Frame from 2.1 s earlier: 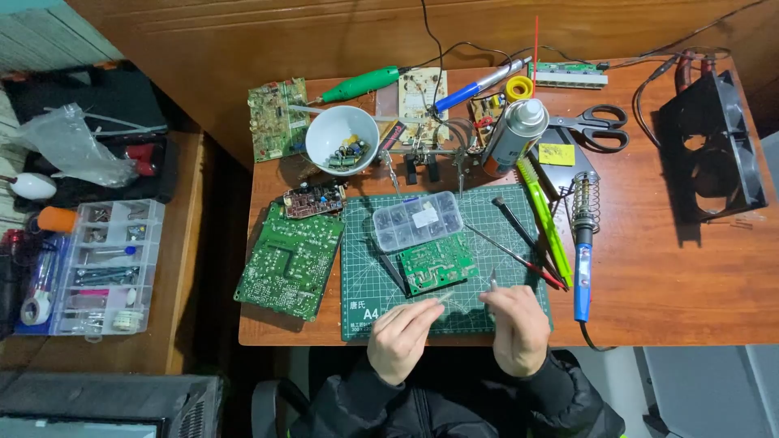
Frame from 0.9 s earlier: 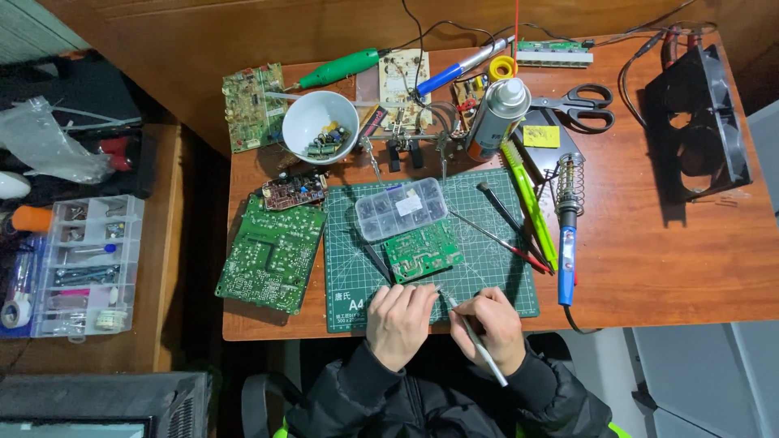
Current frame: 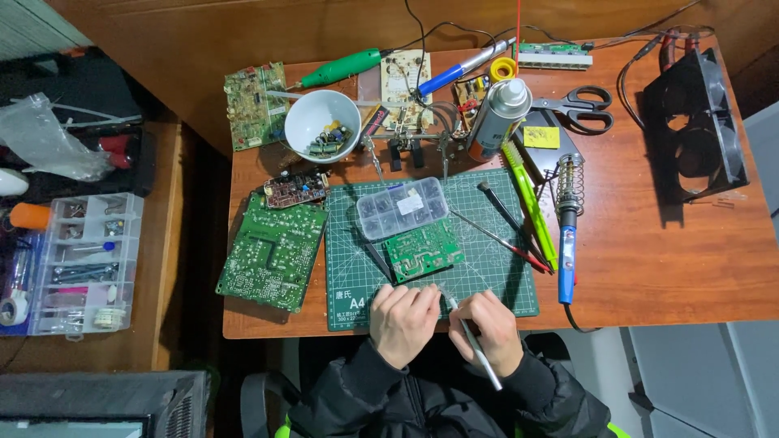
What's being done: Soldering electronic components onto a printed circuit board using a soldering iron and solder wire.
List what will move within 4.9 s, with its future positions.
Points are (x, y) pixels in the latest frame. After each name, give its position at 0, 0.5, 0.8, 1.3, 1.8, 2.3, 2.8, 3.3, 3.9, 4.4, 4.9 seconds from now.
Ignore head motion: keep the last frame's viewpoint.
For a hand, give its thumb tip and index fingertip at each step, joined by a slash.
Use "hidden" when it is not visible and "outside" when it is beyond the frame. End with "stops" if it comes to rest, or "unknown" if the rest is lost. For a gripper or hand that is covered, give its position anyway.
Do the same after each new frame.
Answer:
left hand: (438, 286)/(430, 300) (436, 285)/(429, 304) (434, 284)/(429, 304) (433, 285)/(431, 300) (431, 290)/(436, 294) (433, 283)/(422, 315) (433, 285)/(430, 303) (434, 285)/(438, 295) (430, 282)/(420, 316) (433, 284)/(424, 309) (435, 288)/(423, 310)

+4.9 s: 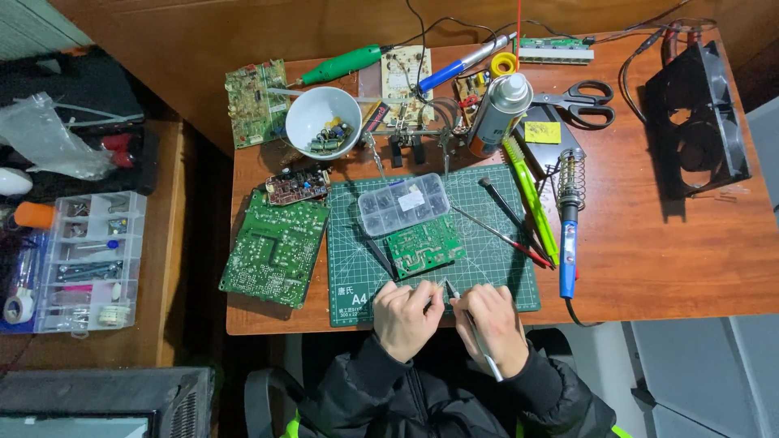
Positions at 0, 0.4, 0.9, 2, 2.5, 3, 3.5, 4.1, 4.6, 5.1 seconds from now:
silver craft knife: (473, 331) (473, 330) (490, 327) (481, 338) (480, 337) (481, 336) (480, 335) (485, 334) stops
small translucent plastic piece: hidden (438, 290) (441, 286) (439, 286) (441, 287) (439, 285) (424, 281) (442, 285) (442, 286) (436, 279)
left hand: (437, 283)/(425, 305) (437, 292)/(429, 302) (441, 290)/(435, 294) (440, 288)/(438, 294) (436, 289)/(441, 290) (437, 287)/(437, 292) (424, 288)/(420, 292) (443, 288)/(435, 300) (441, 287)/(431, 302) (436, 288)/(432, 290)
right hand: (458, 304)/(466, 316) (456, 307)/(463, 316) (471, 306)/(470, 298) (461, 313)/(466, 317) (457, 312)/(463, 316) (458, 310)/(468, 319) (460, 311)/(473, 321) (466, 309)/(471, 314) (462, 310)/(475, 322) (469, 307)/(478, 316)

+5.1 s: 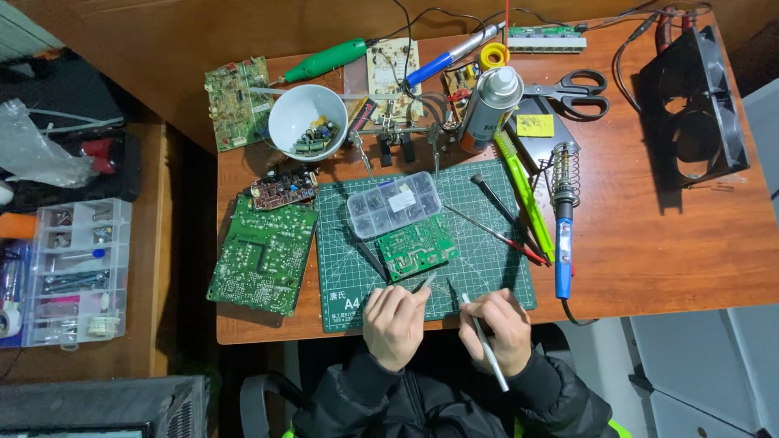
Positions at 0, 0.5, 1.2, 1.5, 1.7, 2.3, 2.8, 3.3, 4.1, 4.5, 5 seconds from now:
silver craft knife: (482, 337) (491, 307) (487, 329) (481, 331) (479, 331) (467, 336) (465, 335) (467, 333) (463, 327) (460, 328) (457, 323)
left hand: (429, 291)/(425, 293) (431, 290)/(429, 292) (435, 289)/(427, 298) (433, 286)/(424, 290) (431, 286)/(425, 284) (432, 288)/(428, 296) (430, 287)/(425, 302) (430, 286)/(425, 305) (430, 283)/(419, 313) (428, 284)/(421, 312) (427, 292)/(426, 302)
right hand: (463, 309)/(472, 319) (477, 288)/(478, 277) (470, 305)/(475, 309) (460, 308)/(473, 319) (460, 308)/(471, 317) (444, 316)/(459, 324) (448, 313)/(459, 322) (448, 309)/(461, 322) (450, 298)/(462, 317) (444, 295)/(458, 313) (438, 293)/(454, 308)

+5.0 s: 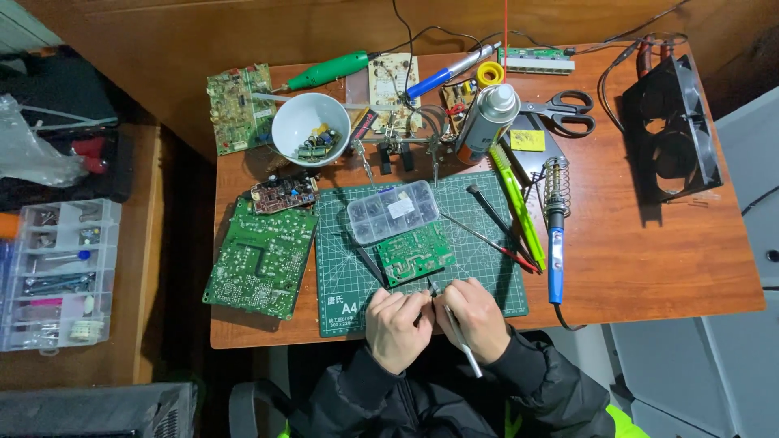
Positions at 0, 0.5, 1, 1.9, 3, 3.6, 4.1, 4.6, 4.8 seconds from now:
silver craft knife: (455, 327) (462, 330) (468, 331) (490, 317) (485, 316) (501, 311) (491, 327) (473, 335) (473, 336)
small translucent plastic piece: hidden (430, 290) (431, 291) (358, 263) (413, 286) (439, 285) stops
left hand: (426, 297)/(425, 306) (427, 294)/(421, 310) (429, 296)/(424, 305) (359, 282)/(364, 274) (396, 305)/(398, 292) (422, 294)/(432, 286) (431, 292)/(427, 291) (432, 292)/(429, 292) (432, 291)/(429, 297)
right hand: (436, 298)/(452, 312) (451, 314)/(458, 326) (454, 313)/(465, 323) (475, 302)/(482, 304) (476, 303)/(483, 307) (492, 293)/(498, 293) (476, 311)/(481, 313) (458, 318)/(473, 331) (461, 320)/(472, 330)

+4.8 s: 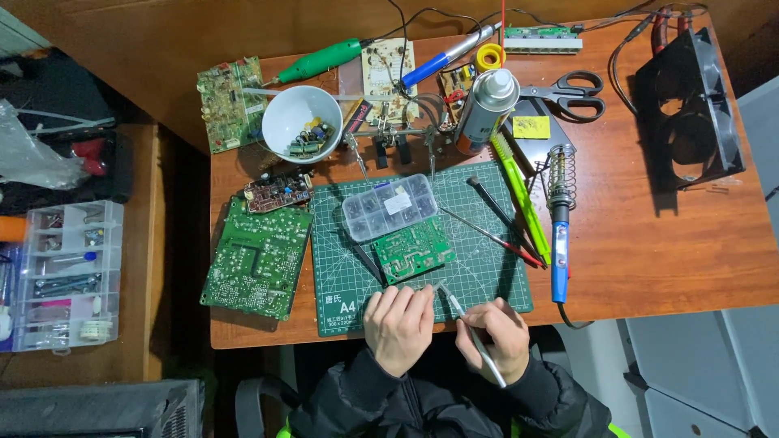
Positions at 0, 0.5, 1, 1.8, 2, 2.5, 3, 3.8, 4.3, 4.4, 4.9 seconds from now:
silver craft knife: (473, 336) (475, 338) (474, 336) (478, 326) (484, 325) (497, 329) (474, 336) (473, 337) (474, 332) (473, 332) (468, 327)
left hand: (430, 290)/(427, 296) (431, 288)/(423, 316) (424, 295)/(433, 303) (438, 293)/(427, 313) (445, 293)/(443, 293) (447, 286)/(444, 286) (434, 289)/(424, 309) (431, 289)/(423, 314) (433, 290)/(422, 320) stops
right hand: (460, 319)/(472, 329) (460, 321)/(471, 333) (461, 318)/(471, 331) (467, 310)/(477, 327) (471, 308)/(482, 315) (484, 309)/(495, 322) (458, 318)/(474, 332) (456, 318)/(469, 331) (461, 310)/(474, 330) (461, 309)/(475, 330) (452, 302)/(469, 321)

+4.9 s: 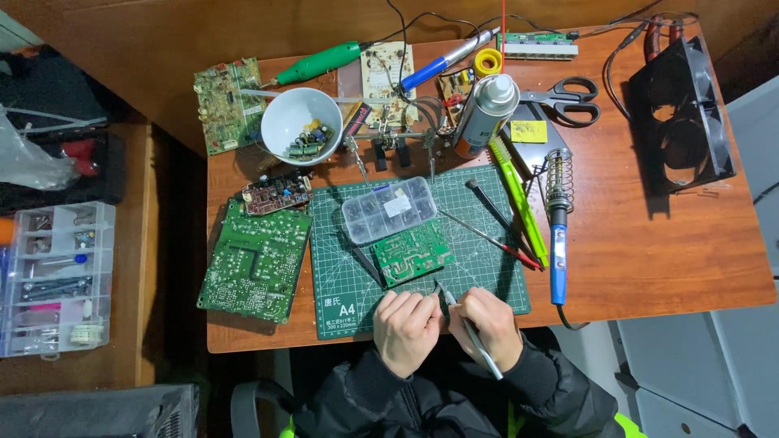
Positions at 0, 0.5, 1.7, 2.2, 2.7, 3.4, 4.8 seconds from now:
silver craft knife: (469, 330) (470, 329) (480, 336) (483, 338) (477, 336) (475, 334) (509, 330)
left hand: (432, 292)/(422, 324) (429, 292)/(423, 322) (427, 296)/(423, 325) (429, 294)/(422, 324) (429, 294)/(424, 320) (429, 296)/(421, 327) (429, 296)/(425, 296)
right hand: (453, 305)/(470, 324) (454, 312)/(465, 322) (463, 316)/(475, 335) (463, 317)/(478, 335) (460, 316)/(472, 327) (457, 312)/(471, 326) (498, 307)/(489, 312)

